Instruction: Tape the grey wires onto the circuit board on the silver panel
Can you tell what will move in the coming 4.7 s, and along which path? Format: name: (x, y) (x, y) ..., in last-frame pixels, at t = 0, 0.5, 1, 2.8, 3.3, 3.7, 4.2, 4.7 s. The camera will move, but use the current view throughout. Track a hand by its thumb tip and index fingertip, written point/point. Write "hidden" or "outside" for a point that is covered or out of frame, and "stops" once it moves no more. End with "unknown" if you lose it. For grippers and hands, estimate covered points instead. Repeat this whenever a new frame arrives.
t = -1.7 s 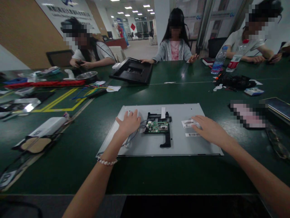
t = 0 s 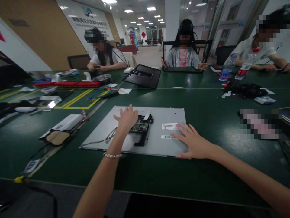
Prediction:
silver panel: (140, 131) (129, 127) (126, 125) stops
green circuit board in black bracket: (140, 125) (133, 124) (124, 121) (124, 121) (124, 121) (124, 121) (124, 121) (123, 110)
grey wires: (109, 137) (105, 124) stops
left hand: (136, 110)/(131, 106) (136, 111)/(132, 106) (150, 109)/(149, 102) unknown
right hand: (179, 158)/(172, 134) (163, 152)/(159, 130) (157, 143)/(154, 128) (158, 139)/(154, 127) stops

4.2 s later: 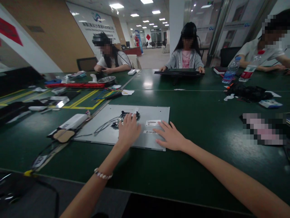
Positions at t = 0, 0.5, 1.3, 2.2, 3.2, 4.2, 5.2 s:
green circuit board in black bracket: (124, 121) (124, 111) (127, 113) stops
grey wires: (102, 127) (102, 127) (106, 116) hidden (107, 121) stops
left hand: (139, 124)/(137, 115) (132, 114)/(128, 109) (114, 121)/(110, 119) unknown

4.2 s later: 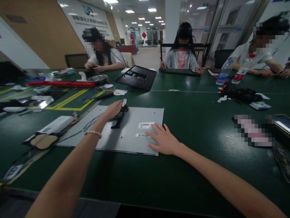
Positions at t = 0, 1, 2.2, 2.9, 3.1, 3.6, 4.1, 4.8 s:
silver panel: (120, 129) (120, 129) (120, 129) (127, 138) (131, 139) (143, 141) (151, 139) hidden
left hand: (122, 103)/(123, 102) outside/(256, 200) (164, 127)/(170, 121) (146, 121)/(148, 116) (142, 119)/(144, 115) (124, 115)/(124, 110) (113, 122)/(114, 119) unknown
right hand: (149, 145)/(147, 133) (150, 146)/(147, 134) (150, 147)/(147, 134) (163, 156)/(157, 140) (170, 157)/(163, 142) (186, 160)/(177, 145) (204, 125)/(202, 117) (222, 120)/(219, 113)

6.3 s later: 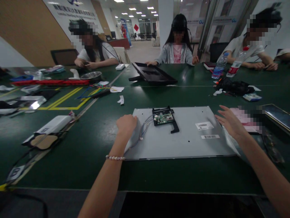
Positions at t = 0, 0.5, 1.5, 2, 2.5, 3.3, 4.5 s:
green circuit board in black bracket: (163, 118) (163, 118) (163, 118) (169, 113) (177, 117) (180, 119) (180, 125)
left hand: (135, 118)/(131, 121) (137, 118)/(134, 121) (139, 112)/(136, 113) (162, 125)/(159, 106) (167, 131)/(166, 110) (168, 134)/(168, 111) (163, 127)/(162, 110)
right hand: (221, 112)/(220, 106) (210, 119)/(210, 109) (209, 120)/(209, 111) (209, 121)/(208, 112) (208, 121)/(207, 112) (206, 123)/(206, 113) (188, 132)/(186, 112)

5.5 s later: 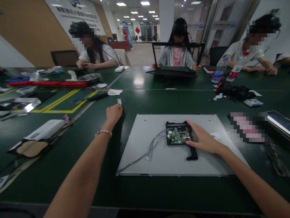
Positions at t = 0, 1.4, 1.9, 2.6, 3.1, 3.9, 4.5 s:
white tape strip: (120, 102) (141, 117) stops
short white ribbon cable: hidden hidden hidden hidden (135, 123) (156, 123) (196, 129)
left hand: (122, 107)/(120, 107) (138, 120)/(139, 120) (136, 119)/(135, 118) (134, 119)/(135, 117) (137, 124)/(141, 119) (163, 122)/(168, 122) (193, 131)/(196, 125)
right hand: (188, 143)/(187, 120) (188, 142)/(186, 121) (188, 142)/(186, 121) (188, 142)/(186, 121) (188, 142)/(186, 121) (198, 125)/(194, 118) (199, 130)/(196, 126)

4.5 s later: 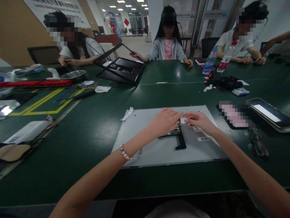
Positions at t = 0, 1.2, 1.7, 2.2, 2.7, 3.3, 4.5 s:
short white ribbon cable: (183, 121) (183, 127) stops
left hand: (179, 123)/(183, 117) (173, 137)/(182, 126) (173, 136)/(182, 129) (173, 136)/(181, 130) (172, 136)/(182, 130) (173, 137)/(182, 130) (129, 111)/(133, 108)
right hand: (185, 121)/(183, 118) (184, 128)/(184, 125) (183, 128)/(182, 126) (183, 129)/(181, 128) (184, 126)/(182, 127) (185, 126)/(183, 126) (187, 123)/(184, 123)

